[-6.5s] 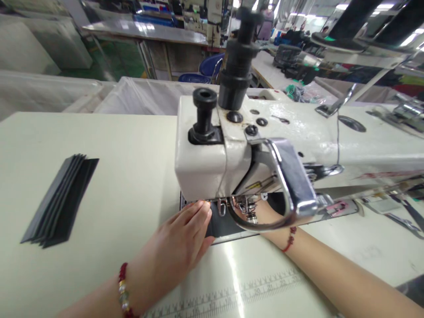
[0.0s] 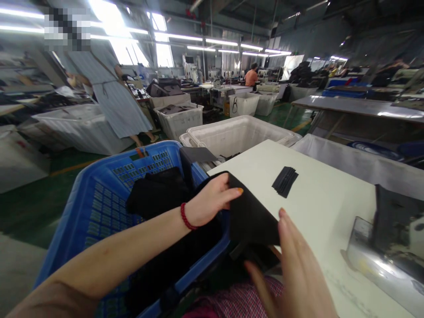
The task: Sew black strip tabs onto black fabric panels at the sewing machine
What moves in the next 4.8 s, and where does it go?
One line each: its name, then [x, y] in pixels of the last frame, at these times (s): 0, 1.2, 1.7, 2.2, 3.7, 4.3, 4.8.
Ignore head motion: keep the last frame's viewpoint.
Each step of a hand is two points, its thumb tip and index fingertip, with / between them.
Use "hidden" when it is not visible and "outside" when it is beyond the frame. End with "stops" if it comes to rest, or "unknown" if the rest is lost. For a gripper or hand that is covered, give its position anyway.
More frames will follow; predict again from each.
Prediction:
black fabric panel: [250, 221] outside [365, 317] outside outside outside outside
long black fabric strip: hidden hidden hidden hidden [283, 180] [306, 194] [335, 270]

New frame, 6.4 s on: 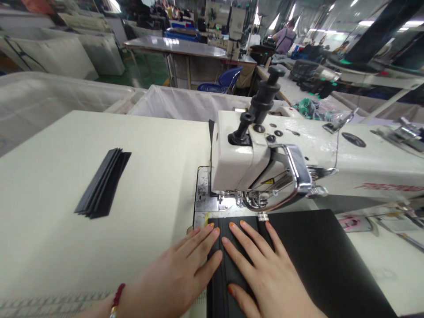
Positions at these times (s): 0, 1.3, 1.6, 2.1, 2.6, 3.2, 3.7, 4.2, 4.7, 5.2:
black fabric panel: [291, 263] [289, 248] [287, 249] [285, 245] [289, 247] stops
long black fabric strip: [217, 268] [220, 250] [219, 251] [220, 248] stops
left hand: [202, 269]/[220, 255] [205, 235]/[221, 225] [205, 236]/[221, 225] [208, 233]/[221, 222] [208, 271]/[219, 252] [203, 274]/[213, 263] [194, 289]/[216, 272] [213, 301]/[217, 272] stops
right hand: [242, 279]/[224, 241] [238, 244]/[226, 213] [236, 244]/[226, 213] [232, 240]/[225, 212] [237, 268]/[226, 237] [237, 269]/[225, 239] [237, 269]/[226, 239] [238, 270]/[227, 240] [245, 282]/[232, 249] [243, 282]/[232, 246]

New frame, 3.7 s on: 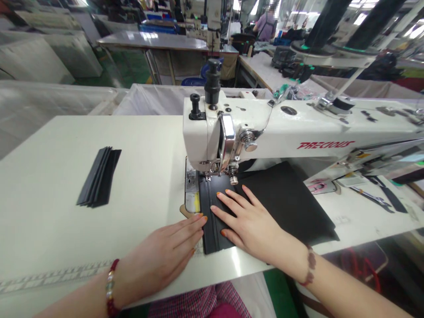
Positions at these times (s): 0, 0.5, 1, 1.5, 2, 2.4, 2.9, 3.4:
black fabric panel: [264, 207] [263, 206] [263, 207] [263, 205] [260, 198] [257, 190] [257, 190] [254, 190]
long black fabric strip: [207, 213] [208, 213] [207, 213] [209, 214] [207, 206] [207, 199] stops
left hand: [189, 246]/[206, 233] [205, 252]/[207, 234] [205, 251]/[207, 233] [206, 251]/[209, 233] [205, 235]/[208, 221] [204, 223]/[206, 210] [201, 219]/[205, 206] [202, 218]/[205, 203]
right hand: [223, 229]/[213, 208] [224, 229]/[214, 209] [230, 237]/[219, 215] [229, 238]/[219, 213] [227, 225]/[218, 204] [226, 214]/[218, 192] [225, 210]/[218, 189] [224, 209]/[218, 190]

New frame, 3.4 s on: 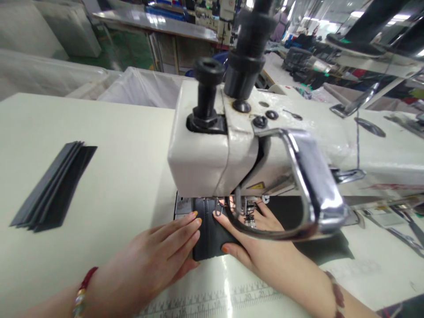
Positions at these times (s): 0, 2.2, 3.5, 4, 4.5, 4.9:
black fabric panel: [268, 225] hidden [289, 242] [274, 226] [275, 228] [275, 223]
small black strip tab: hidden outside [213, 260] [220, 226] [207, 218] [211, 222]
right hand: [225, 245]/[218, 216] outside [223, 257]/[229, 260] [229, 220]/[231, 227] [218, 213]/[220, 221] [217, 214]/[220, 210]

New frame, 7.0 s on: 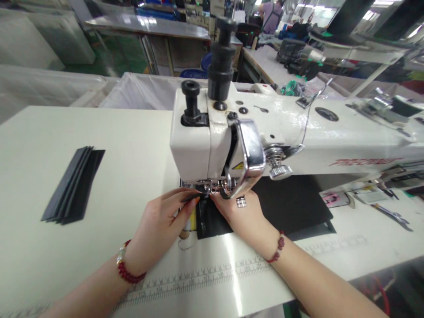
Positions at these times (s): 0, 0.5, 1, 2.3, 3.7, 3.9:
left hand: [195, 201]/[201, 199] [197, 223]/[208, 211] [210, 234]/[209, 213] [209, 234]/[209, 212] [208, 219]/[208, 200] [203, 222]/[206, 202]
right hand: [218, 195]/[215, 195] [216, 196]/[217, 200] [224, 196]/[214, 199] [224, 195]/[215, 199] [216, 184]/[216, 191] [219, 189]/[219, 192]

